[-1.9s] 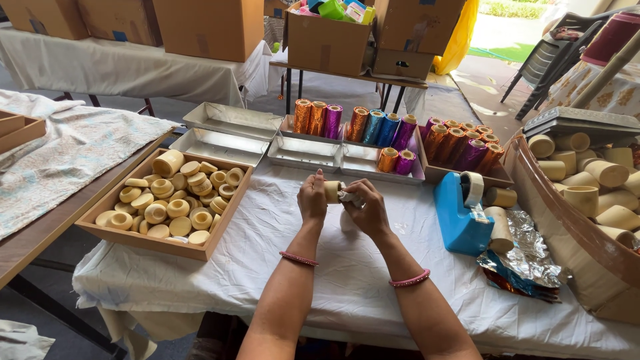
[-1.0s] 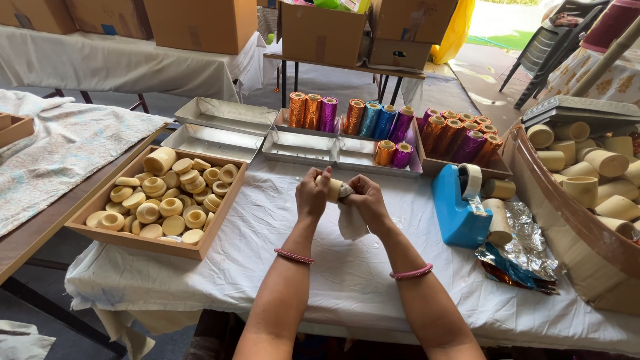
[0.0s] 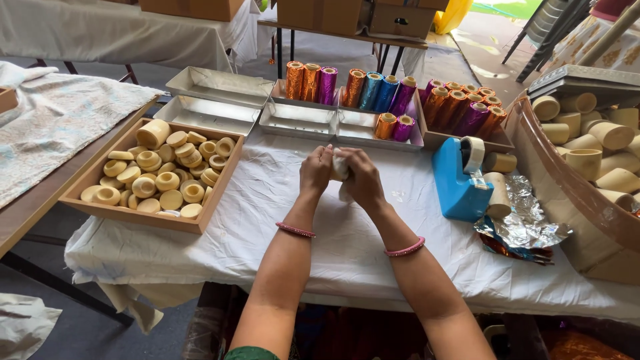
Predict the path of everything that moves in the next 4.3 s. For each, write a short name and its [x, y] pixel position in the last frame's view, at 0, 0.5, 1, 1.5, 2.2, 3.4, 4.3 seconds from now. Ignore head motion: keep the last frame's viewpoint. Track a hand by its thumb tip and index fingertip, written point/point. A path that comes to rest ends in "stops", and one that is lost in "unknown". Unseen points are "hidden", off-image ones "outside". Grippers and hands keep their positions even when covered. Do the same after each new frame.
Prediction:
small wooden cylindrical container: [333, 168] [335, 152] [347, 161] [335, 166] [339, 168] [337, 162] [340, 161]
white wiping cloth: [341, 170] [351, 160] [357, 152] [345, 160] [353, 163] [351, 162] [351, 151]
left hand: [329, 144]/[330, 155] [340, 143]/[330, 142] [351, 163]/[338, 160] [346, 174]/[333, 150] [341, 178]/[337, 157] [342, 161]/[334, 161] [336, 147]/[339, 150]
right hand: [344, 165]/[341, 153] [354, 155]/[352, 147] [360, 155]/[361, 145] [351, 165]/[345, 153] [359, 167]/[351, 156] [352, 162]/[352, 153] [350, 159]/[348, 148]

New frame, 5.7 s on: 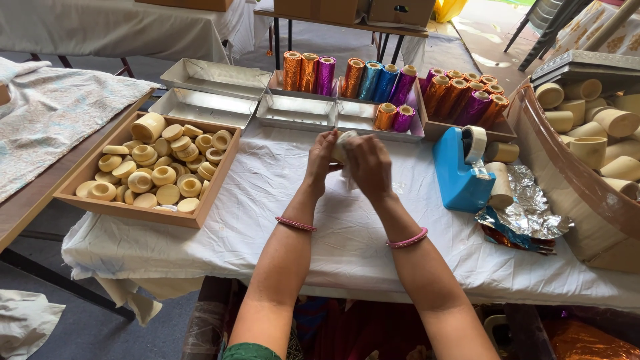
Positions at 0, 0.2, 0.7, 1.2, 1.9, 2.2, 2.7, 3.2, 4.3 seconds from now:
white wiping cloth: [348, 148] [355, 161] [352, 165] [341, 163] [339, 166] [335, 166] [331, 168] [329, 167] [344, 171]
right hand: [343, 148]/[349, 144] [355, 142]/[360, 137] [349, 147]/[355, 143] [342, 152]/[345, 148] [338, 153]/[345, 149] [337, 154]/[341, 151] [332, 159]/[336, 154] [331, 158]/[333, 154] [345, 150]/[349, 147]

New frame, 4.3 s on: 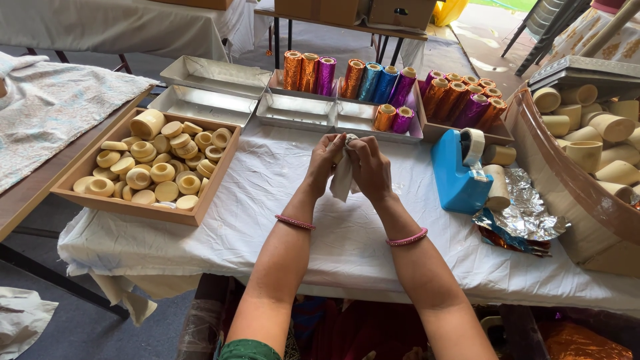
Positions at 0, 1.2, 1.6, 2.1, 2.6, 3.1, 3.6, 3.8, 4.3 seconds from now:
white wiping cloth: [343, 172] [339, 169] [332, 171] [331, 170] [338, 169] [338, 169] [342, 168] [332, 169] [328, 168]
left hand: [339, 135]/[342, 136] [333, 134]/[337, 135] [333, 133]/[334, 133] [327, 132]/[332, 132] [333, 132]/[335, 135] [333, 133]/[336, 137] [334, 135]/[338, 140] [329, 133]/[334, 136] [322, 131]/[335, 139]
right hand: [344, 151]/[348, 148] [339, 155]/[343, 152] [334, 158]/[337, 156] [331, 161]/[333, 158] [337, 155]/[340, 152] [337, 155]/[342, 152] [342, 153]/[345, 149] [335, 159]/[337, 155] [332, 160]/[334, 156]

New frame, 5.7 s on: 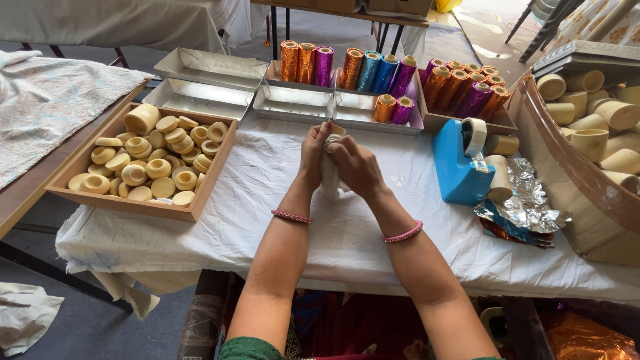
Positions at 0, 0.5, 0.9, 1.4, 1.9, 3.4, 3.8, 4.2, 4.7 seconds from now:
white wiping cloth: [330, 162] [340, 161] [338, 163] [341, 163] [337, 153] [339, 159] [342, 165] [333, 144] [334, 147]
left hand: [327, 123]/[334, 129] [342, 149]/[333, 126] [336, 143]/[332, 129] stops

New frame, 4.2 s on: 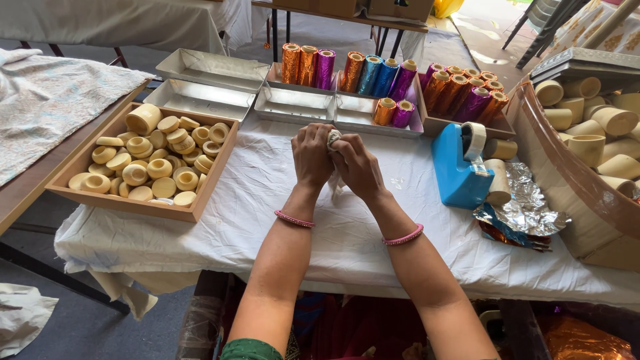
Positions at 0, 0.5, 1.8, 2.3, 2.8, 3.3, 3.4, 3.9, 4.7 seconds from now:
white wiping cloth: [334, 146] [335, 149] [340, 160] [347, 164] [336, 147] [340, 148] [336, 145] [339, 149] [339, 151]
right hand: [330, 154]/[333, 148] [337, 152]/[337, 147] [340, 150]/[336, 140] [348, 148]/[346, 135] [334, 152]/[336, 144] [339, 150]/[339, 144] stops

